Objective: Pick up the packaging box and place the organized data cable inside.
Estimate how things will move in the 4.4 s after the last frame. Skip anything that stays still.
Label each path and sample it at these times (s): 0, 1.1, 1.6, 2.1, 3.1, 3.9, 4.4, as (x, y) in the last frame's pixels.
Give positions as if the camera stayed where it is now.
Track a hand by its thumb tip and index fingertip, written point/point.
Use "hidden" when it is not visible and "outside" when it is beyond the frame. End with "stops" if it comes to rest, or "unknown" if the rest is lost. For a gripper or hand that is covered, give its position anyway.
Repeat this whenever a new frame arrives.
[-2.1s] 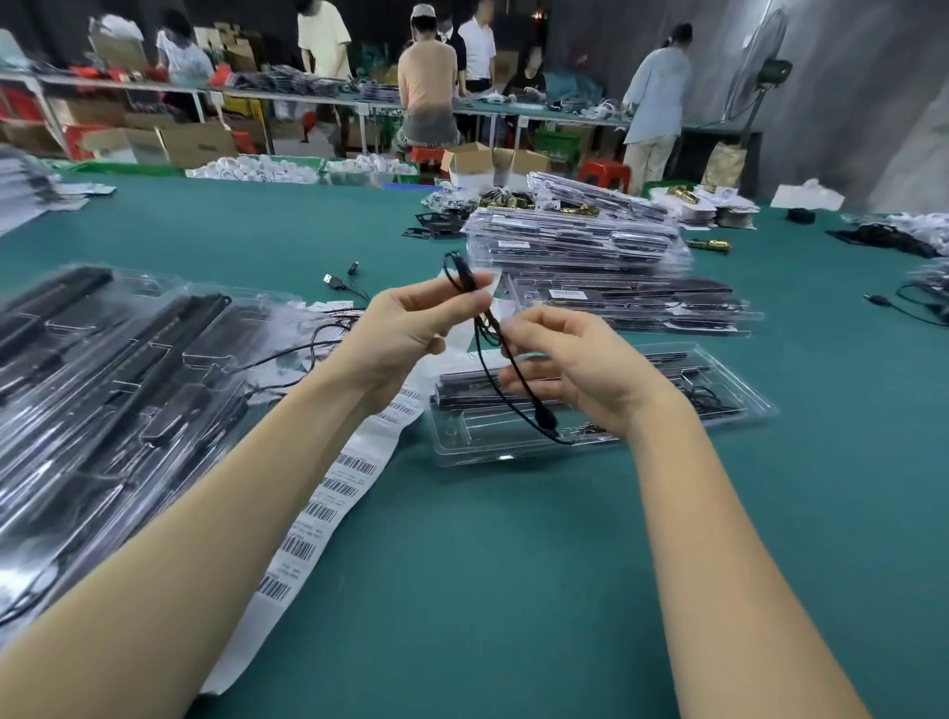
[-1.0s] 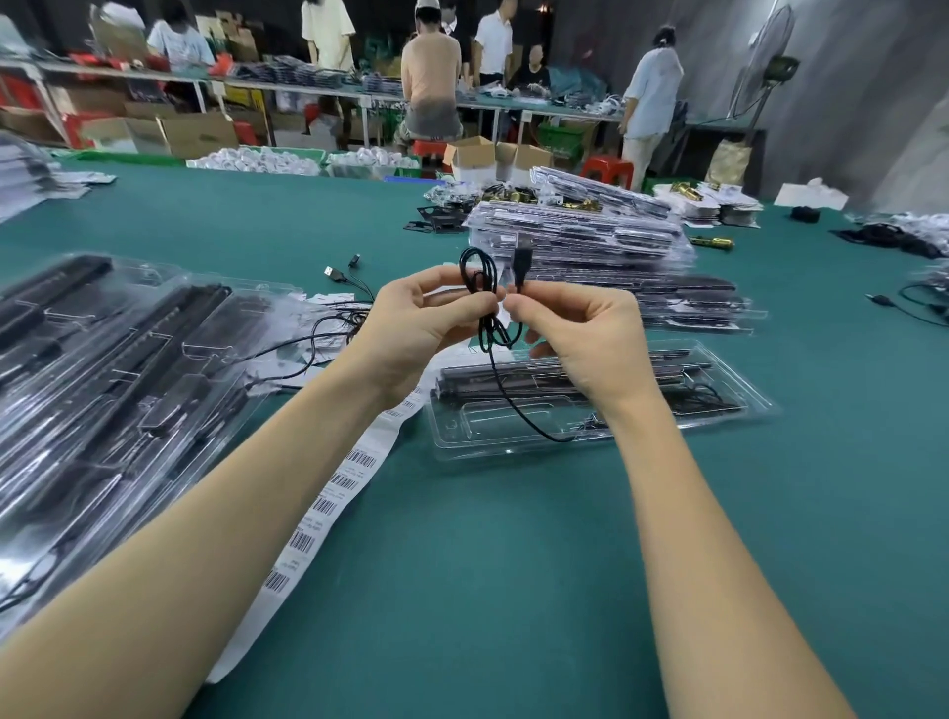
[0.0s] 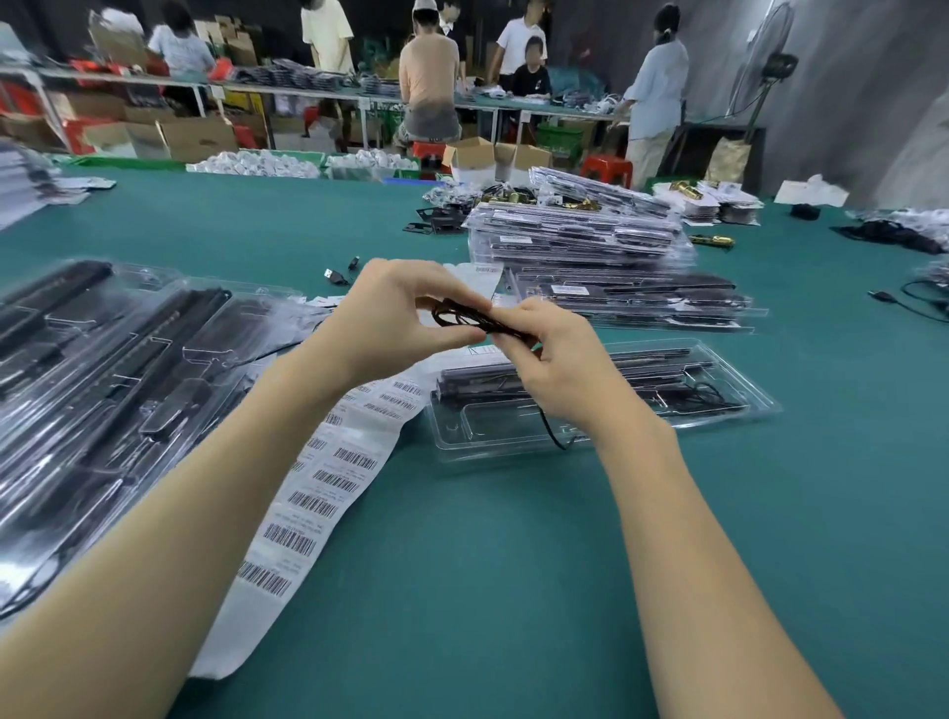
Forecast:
black USB data cable: (477, 319) (520, 375) (495, 337) (531, 319) (536, 393) (497, 349) (524, 363)
left hand: (483, 334)/(491, 308) (490, 381)/(503, 370) (506, 347)/(517, 343) (519, 336)/(526, 322) (524, 382)/(530, 375) (495, 348)/(519, 318) (515, 361)/(520, 347)
right hand: (497, 335)/(473, 315) (501, 365)/(513, 373) (518, 330)/(507, 343) (528, 362)/(519, 368) (521, 370)/(505, 363) (517, 370)/(522, 357) (521, 359)/(528, 337)

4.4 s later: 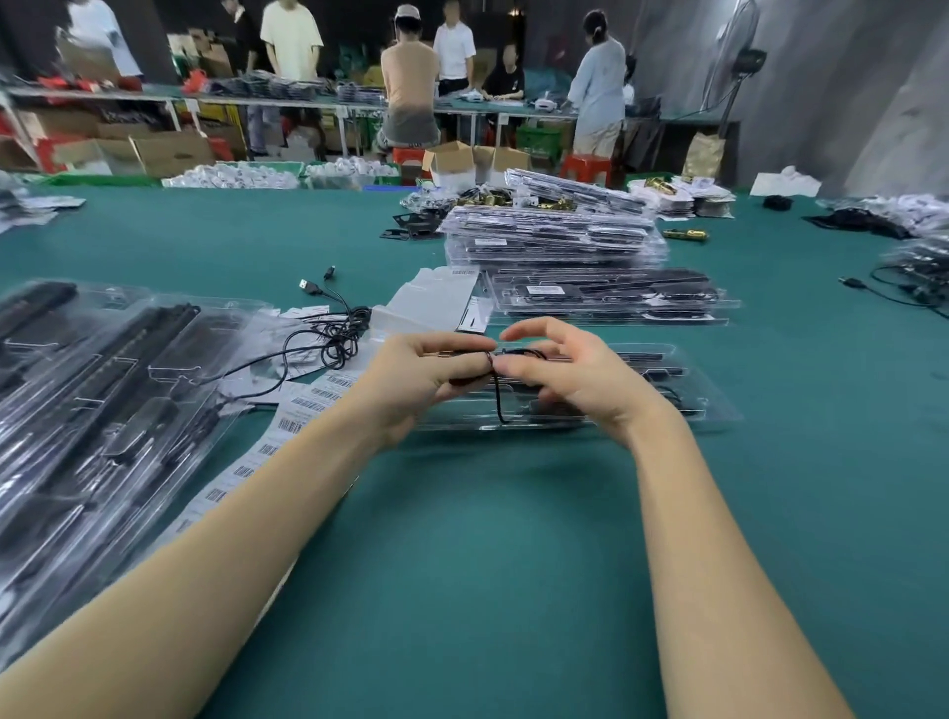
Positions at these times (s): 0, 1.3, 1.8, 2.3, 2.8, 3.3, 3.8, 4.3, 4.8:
black USB data cable: (497, 365) (471, 409) (450, 421) (449, 420) (457, 415) (460, 413) (467, 409) (477, 402) (479, 405)
clear plastic packaging box: (571, 385) (571, 385) (547, 401) (541, 402) (561, 402) (560, 391) (557, 385) (570, 386) (553, 378)
left hand: (488, 363)/(492, 349) (446, 385)/(462, 399) (433, 391)/(430, 400) (389, 418)/(389, 423) (403, 402)/(406, 399) (433, 383)/(421, 379) (421, 383)/(383, 374) (431, 407)/(449, 393) (472, 450)/(468, 379)
right hand: (493, 361)/(500, 339) (476, 430)/(476, 383) (470, 434)/(467, 417) (478, 430)/(471, 412) (484, 426)/(480, 405) (486, 425)/(485, 410) (492, 421)/(487, 406) (502, 412)/(498, 399) (508, 400)/(504, 404)

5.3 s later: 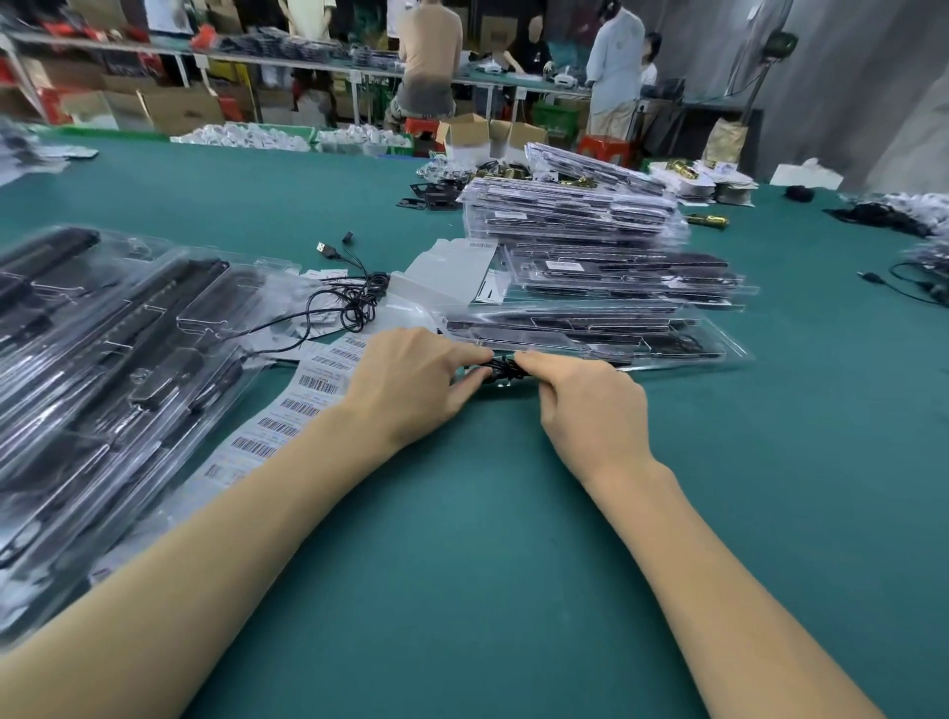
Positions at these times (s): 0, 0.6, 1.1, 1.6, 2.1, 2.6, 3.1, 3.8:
black USB data cable: (504, 369) (514, 366) (523, 365) (525, 363) (518, 366) (523, 366) (524, 368) (509, 366)
left hand: (487, 362)/(489, 356) (496, 353)/(463, 364) (475, 354)/(496, 348) (516, 376)/(498, 357) (480, 372)/(494, 352) (520, 394)/(512, 344) (510, 409)/(512, 342) (502, 394)/(489, 337)
right hand: (548, 375)/(514, 351) (574, 401)/(555, 375) (552, 402)/(540, 364) (545, 404)/(551, 345) (526, 393)/(535, 349) (531, 388)/(523, 342) stops

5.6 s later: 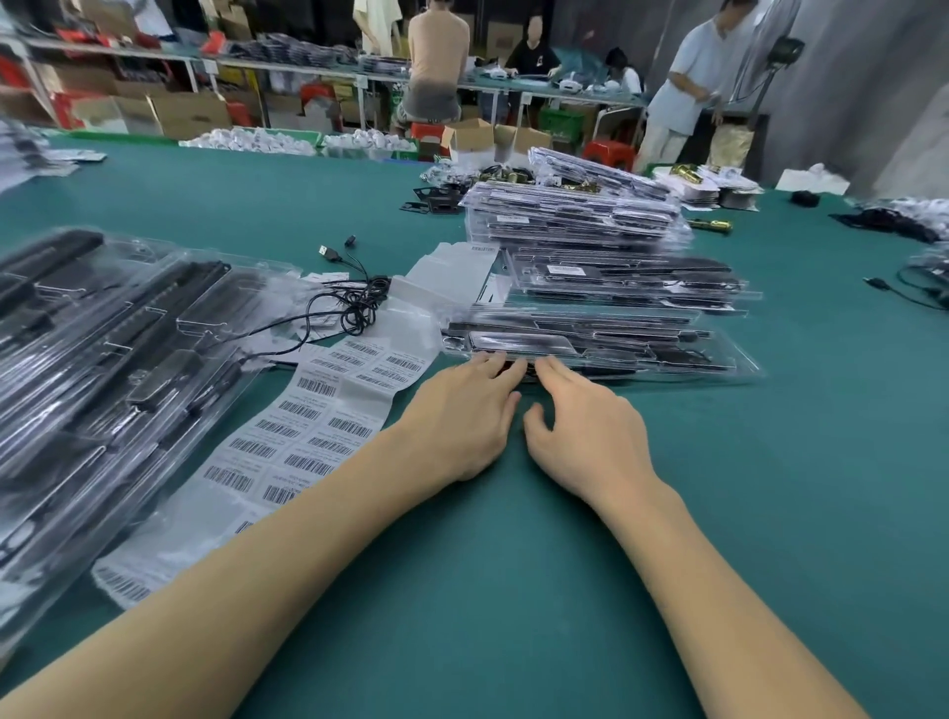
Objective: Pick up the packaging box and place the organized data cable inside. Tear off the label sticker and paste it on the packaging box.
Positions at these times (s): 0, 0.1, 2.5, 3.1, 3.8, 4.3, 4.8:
black USB data cable: (529, 372) (529, 378) hidden (512, 379) (503, 378) (500, 373) (496, 367)
white paper label card: hidden hidden (420, 249) (523, 359) (507, 353) stops
left hand: (517, 385)/(524, 344) (514, 381)/(524, 349) (514, 384)/(506, 364) (508, 388)/(507, 366) (522, 400)/(514, 372) (517, 411)/(515, 375) (485, 392)/(484, 377)
right hand: (537, 398)/(533, 351) (535, 390)/(527, 356) (421, 256)/(418, 256) (556, 373)/(545, 362) (538, 385)/(510, 350) (526, 406)/(497, 342) (522, 404)/(493, 349)

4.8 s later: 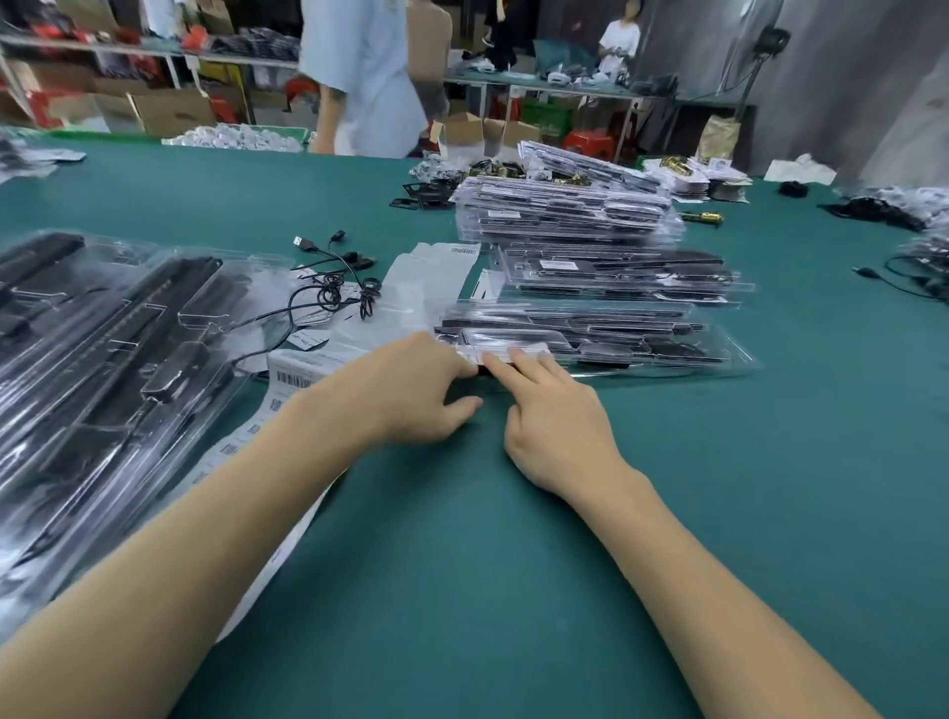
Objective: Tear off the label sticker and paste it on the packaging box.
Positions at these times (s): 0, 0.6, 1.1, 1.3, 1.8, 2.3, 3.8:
white paper label card: (503, 353) (502, 356) (509, 352) (507, 352) (512, 352) (514, 351) (523, 345)
left hand: (479, 391)/(479, 375) (460, 370)/(457, 344) (465, 378)/(454, 353) (465, 377)/(454, 355) (491, 373)/(473, 376) (476, 390)/(498, 343) (542, 390)/(514, 314)
right hand: (517, 402)/(487, 346) (511, 407)/(486, 346) (516, 412)/(490, 345) (518, 412)/(490, 345) (510, 408)/(485, 351) (511, 409)/(483, 352) (616, 370)/(611, 333)

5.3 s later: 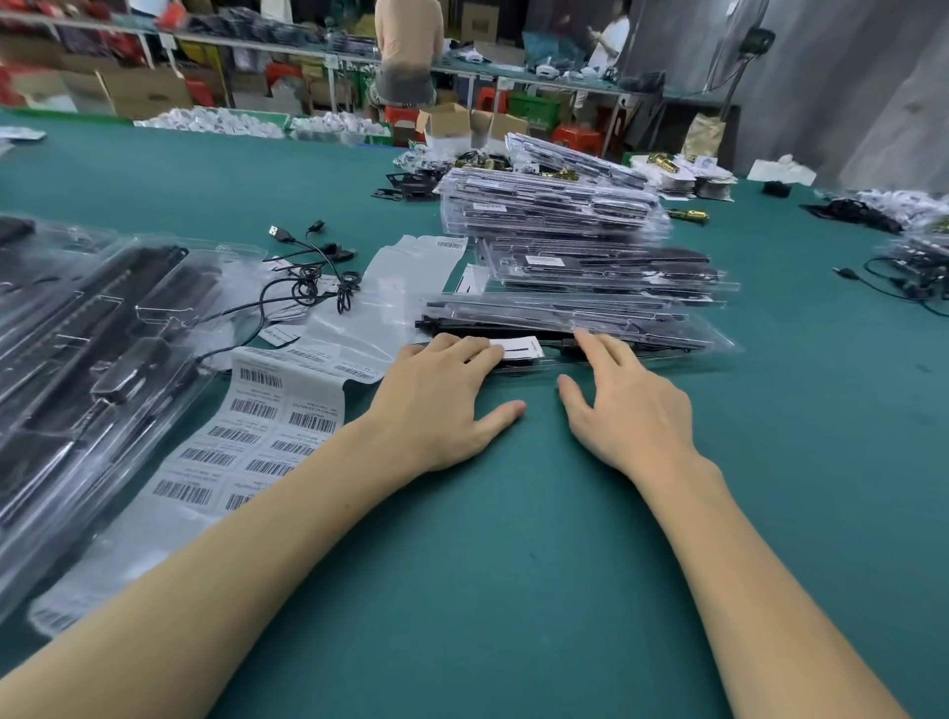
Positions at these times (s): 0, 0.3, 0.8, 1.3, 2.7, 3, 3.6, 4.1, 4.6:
black USB data cable: (512, 365) (512, 365) (512, 365) (512, 365) (512, 365) (512, 365) (512, 365) (483, 355) (431, 318)
clear plastic packaging box: (571, 332) (571, 333) (571, 334) (570, 335) (572, 339) (573, 337) (573, 339) (576, 335) (525, 305)
white paper label card: (507, 348) (508, 349) (508, 348) (509, 347) (472, 348) (474, 350) (474, 351) (484, 339) (431, 304)
left hand: (521, 396)/(501, 341) (522, 397)/(501, 343) (520, 397)/(501, 342) (518, 393)/(498, 342) (438, 372)/(424, 353) (445, 379)/(436, 353) (444, 376)/(438, 354) (434, 326)/(404, 341) (370, 304)/(376, 283)
right hand: (567, 370)/(579, 325) (554, 364)/(567, 343) (556, 377)/(578, 333) (601, 347)/(597, 352) (489, 365)/(476, 340) (470, 371)/(474, 342) (464, 376)/(470, 333) (515, 357)/(524, 327) (579, 320)/(602, 299)

